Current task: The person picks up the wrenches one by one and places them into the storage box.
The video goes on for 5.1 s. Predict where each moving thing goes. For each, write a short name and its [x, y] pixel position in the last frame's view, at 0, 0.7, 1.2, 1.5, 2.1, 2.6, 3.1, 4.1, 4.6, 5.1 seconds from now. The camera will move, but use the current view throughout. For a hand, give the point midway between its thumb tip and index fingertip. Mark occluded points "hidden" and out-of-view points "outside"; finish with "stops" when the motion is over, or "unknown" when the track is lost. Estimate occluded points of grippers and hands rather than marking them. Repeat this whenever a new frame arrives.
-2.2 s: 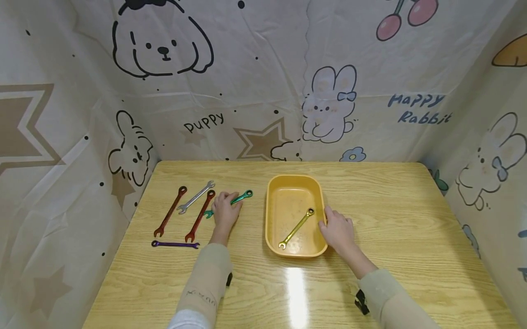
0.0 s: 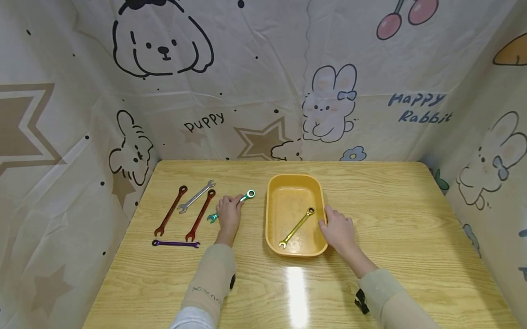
green wrench: [231, 207] [231, 207] [235, 205] [238, 205] [246, 201] [254, 199] [262, 198] [276, 201] [284, 203] [286, 205]
left hand: [244, 198] [244, 197] [247, 195] [249, 194] [256, 191] [265, 188] [273, 187] [287, 190] [295, 192] [298, 194]

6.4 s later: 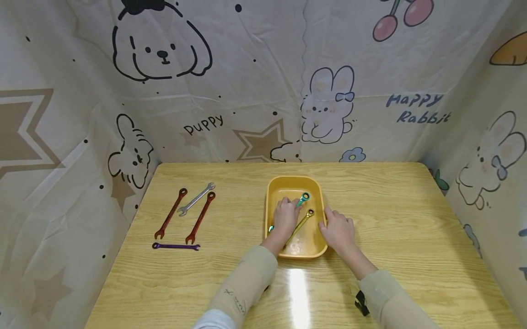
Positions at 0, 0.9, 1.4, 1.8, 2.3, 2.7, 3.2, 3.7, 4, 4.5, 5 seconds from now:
left hand: [300, 202] [299, 208] [299, 211] [300, 211] [298, 213] [298, 213] [297, 211] [296, 205] [294, 205] [284, 201] [271, 200]

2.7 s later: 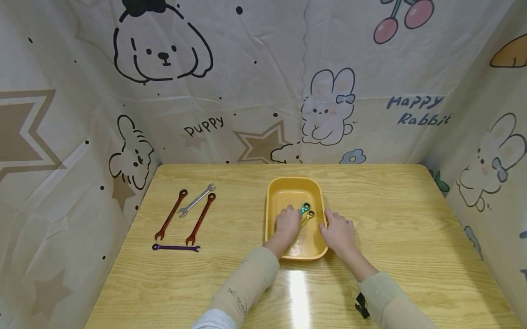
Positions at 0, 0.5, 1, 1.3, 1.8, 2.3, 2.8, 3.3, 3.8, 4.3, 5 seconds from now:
left hand: [299, 215] [298, 213] [297, 206] [294, 206] [284, 202] [272, 201] [262, 206] [250, 212] [238, 218] [225, 225] [210, 232]

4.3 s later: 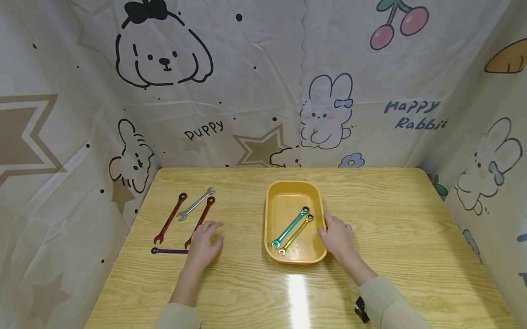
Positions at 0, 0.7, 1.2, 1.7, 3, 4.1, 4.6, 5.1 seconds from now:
left hand: [224, 229] [209, 236] [204, 240] [199, 246] [189, 248] stops

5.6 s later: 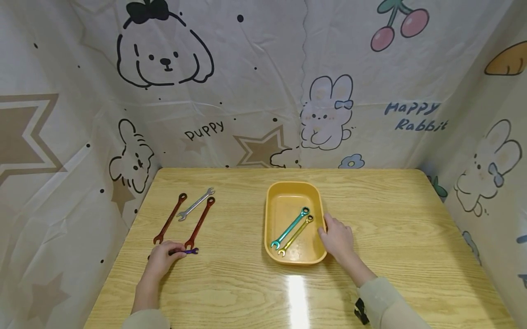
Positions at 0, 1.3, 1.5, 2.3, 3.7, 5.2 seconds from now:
purple wrench: [174, 253] [174, 252] [174, 252] [175, 249] [192, 238] [218, 228]
left hand: [188, 249] [188, 248] [189, 247] [192, 242] [207, 230] [232, 218]

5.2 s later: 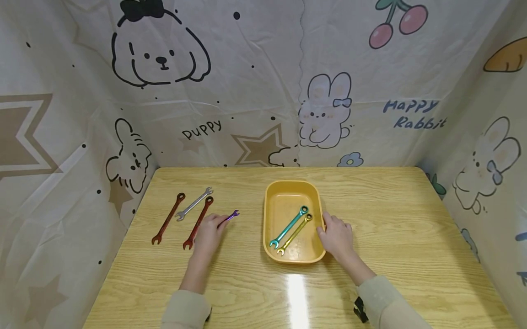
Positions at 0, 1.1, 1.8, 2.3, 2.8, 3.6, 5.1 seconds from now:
purple wrench: [217, 228] [239, 217] [251, 214] [262, 211] [273, 208] [280, 210] [284, 219]
left hand: [230, 218] [251, 206] [262, 203] [271, 199] [280, 195] [289, 197] [294, 207]

